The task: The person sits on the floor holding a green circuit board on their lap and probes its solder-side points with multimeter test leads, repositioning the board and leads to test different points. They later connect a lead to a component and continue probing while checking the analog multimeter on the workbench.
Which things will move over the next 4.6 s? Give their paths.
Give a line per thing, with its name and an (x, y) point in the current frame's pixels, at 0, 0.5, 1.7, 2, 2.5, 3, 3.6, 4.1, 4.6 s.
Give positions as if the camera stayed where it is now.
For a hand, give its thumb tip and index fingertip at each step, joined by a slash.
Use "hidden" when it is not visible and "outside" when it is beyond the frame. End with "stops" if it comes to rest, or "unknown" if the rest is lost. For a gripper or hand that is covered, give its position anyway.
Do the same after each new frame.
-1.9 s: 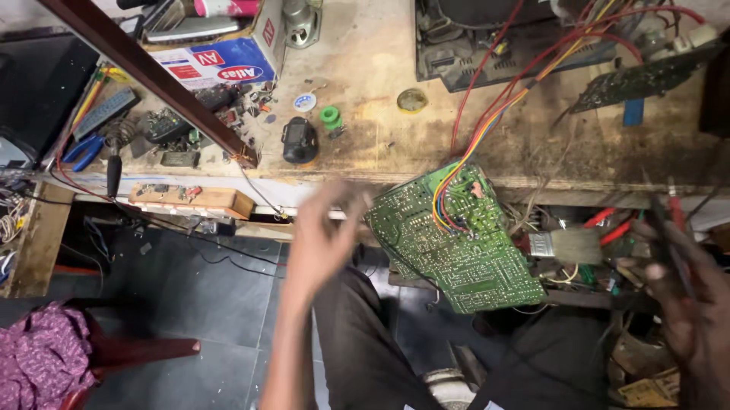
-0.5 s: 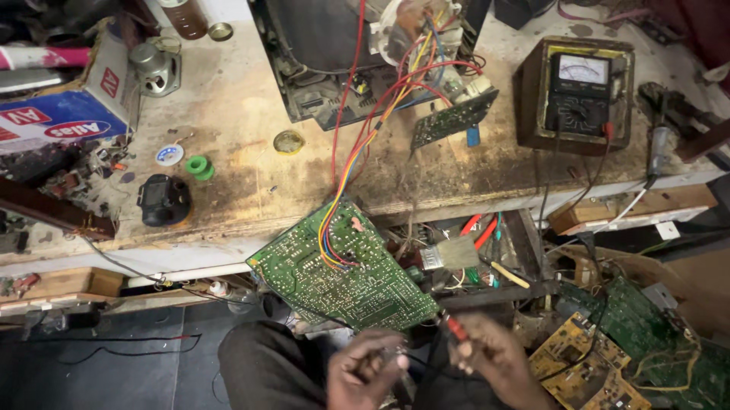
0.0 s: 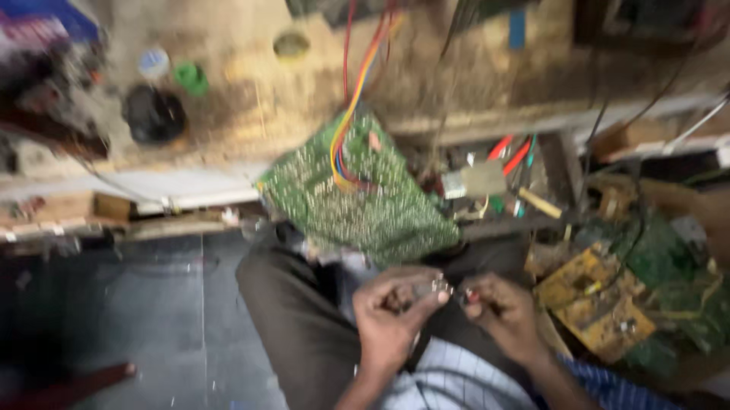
red and black multimeter test leads: (470, 296) (469, 307) (453, 290) (445, 289) (443, 290) (438, 282) (434, 282) (432, 283) (424, 298)
small electronic component with metal pins: (439, 285) (438, 286) (436, 281) (428, 281) (426, 282) (425, 277) (422, 276) (420, 276) (414, 272)
left hand: (439, 300)/(431, 284) (441, 300)/(431, 286) (433, 291)/(428, 287) (425, 293)/(419, 291) (425, 293)/(417, 290) (419, 288)/(412, 285) (422, 279)/(413, 278) (419, 283)/(410, 282) (409, 281)/(400, 276)
right hand: (470, 307)/(465, 294) (460, 319)/(461, 308) (450, 300)/(446, 288) (439, 298)/(437, 288) (437, 299)/(433, 293) (437, 289)/(433, 287) (432, 284)/(428, 282) (432, 287)/(424, 286) (421, 311)/(417, 309)

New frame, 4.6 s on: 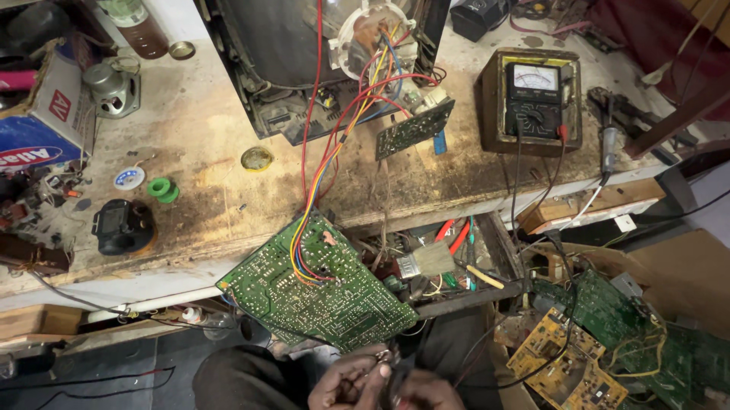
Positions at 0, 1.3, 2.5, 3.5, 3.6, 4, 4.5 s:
red and black multimeter test leads: (398, 385) (461, 330) (415, 377) (412, 378) stops
small electronic component with metal pins: (384, 356) (407, 370) (399, 370) stops
left hand: (380, 368)/(371, 363) (408, 380)/(397, 385) (401, 379)/(389, 386) (397, 377)/(386, 378) (398, 376)/(387, 378) (398, 377)/(387, 379) (401, 384)/(389, 385)
right hand: (396, 402)/(392, 400) (460, 341)/(489, 300) (415, 377)/(408, 357) (411, 374)/(406, 355) stops

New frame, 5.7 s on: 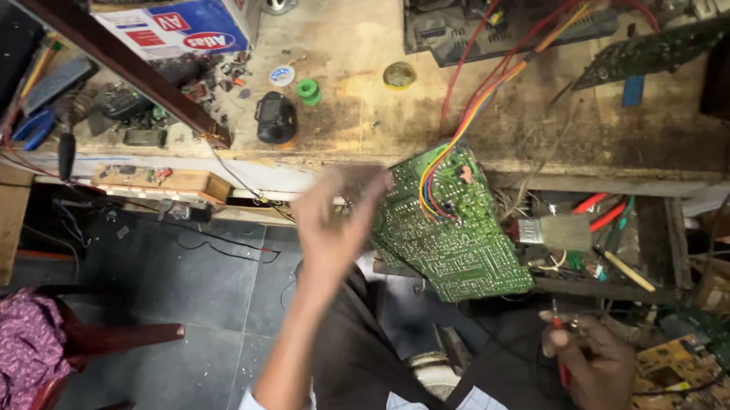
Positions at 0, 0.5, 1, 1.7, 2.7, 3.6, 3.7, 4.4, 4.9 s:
green circuit board: (447, 228) (447, 228) (447, 228) (447, 228) (453, 227) (472, 233) (471, 232) (483, 234) (478, 233)
red and black multimeter test leads: (561, 347) (557, 349) (584, 346) (561, 326) (573, 295) (591, 292) (591, 293) (602, 287) (601, 284)
left hand: (377, 186)/(374, 177) (330, 110)/(328, 110) (318, 107)/(313, 106) (341, 244)/(340, 239) (410, 281)/(394, 263) (423, 284)/(410, 268) (417, 287)/(404, 271) (392, 183)/(391, 172) (433, 162)/(444, 150)
right hand: (555, 334)/(551, 319) (551, 336)/(546, 322) (585, 323)/(596, 307) (550, 295)/(549, 272) (560, 273)/(562, 252) (588, 260)/(583, 242) (589, 260)/(583, 242) (614, 253)/(603, 241) (610, 250)/(595, 239)

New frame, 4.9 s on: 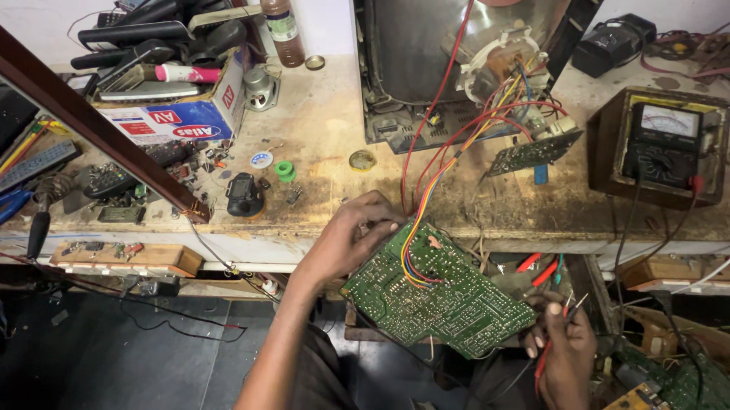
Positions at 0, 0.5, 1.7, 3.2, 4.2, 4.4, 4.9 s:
left hand: (395, 231)/(403, 220) (400, 233)/(403, 222) (401, 231)/(401, 224) (400, 231)/(400, 224) (401, 230)/(399, 225) (392, 235)/(396, 226) (452, 402)/(458, 388)
right hand: (554, 304)/(541, 294) (553, 304)/(542, 297) (552, 306)/(541, 298) (549, 304)/(536, 297) (547, 304)/(535, 298) (548, 307)/(537, 300) (564, 318)/(553, 310)

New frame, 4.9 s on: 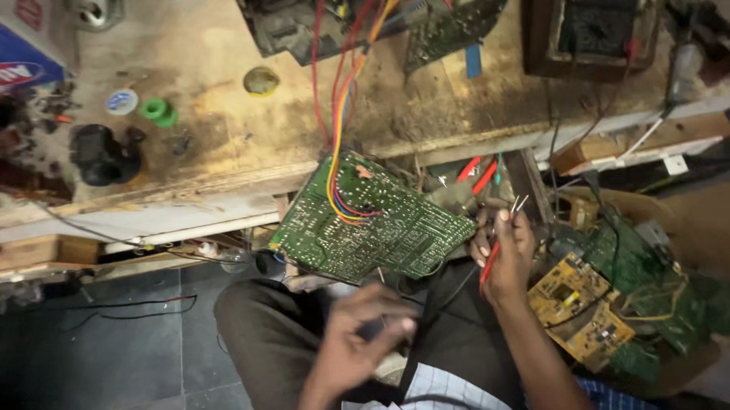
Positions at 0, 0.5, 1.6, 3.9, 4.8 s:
red and black multimeter test leads: (496, 246) (509, 236) (419, 339) (381, 318) (373, 365)
left hand: (407, 325)/(411, 311) (443, 351)/(443, 340) (425, 344)/(434, 337) (424, 322)/(415, 325) (365, 366)/(361, 362)
right hand: (506, 218)/(495, 211) (521, 203)/(505, 194) (408, 354)/(391, 336) (382, 331)/(365, 302) (520, 359)/(510, 347)

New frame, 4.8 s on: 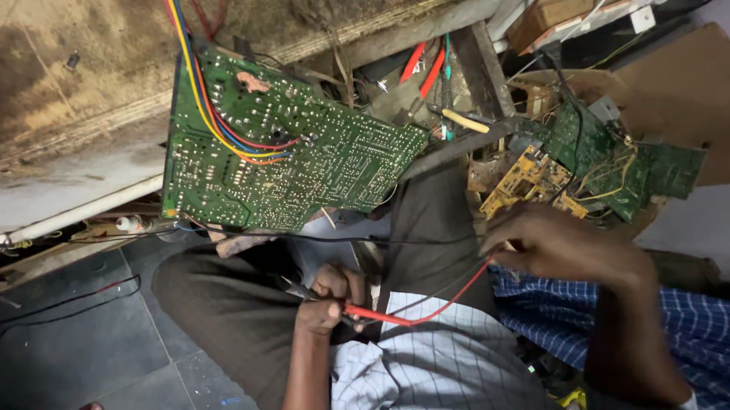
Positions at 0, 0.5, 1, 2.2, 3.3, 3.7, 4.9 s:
red and black multimeter test leads: (342, 307) (342, 308) (366, 294) (335, 244) (328, 260) (322, 261) (326, 255)
left hand: (333, 312)/(330, 306) (337, 309)/(339, 300) (375, 282)/(381, 289) (379, 219)/(369, 215) (341, 220)/(339, 243) (328, 214)/(331, 242) (331, 214)/(337, 240)
right hand: (489, 268)/(478, 257) (640, 168)/(667, 147) (517, 160)/(494, 156) (550, 29)/(555, 29) (556, 21)/(554, 28) (555, 19)/(554, 27) (552, 35)/(569, 21)

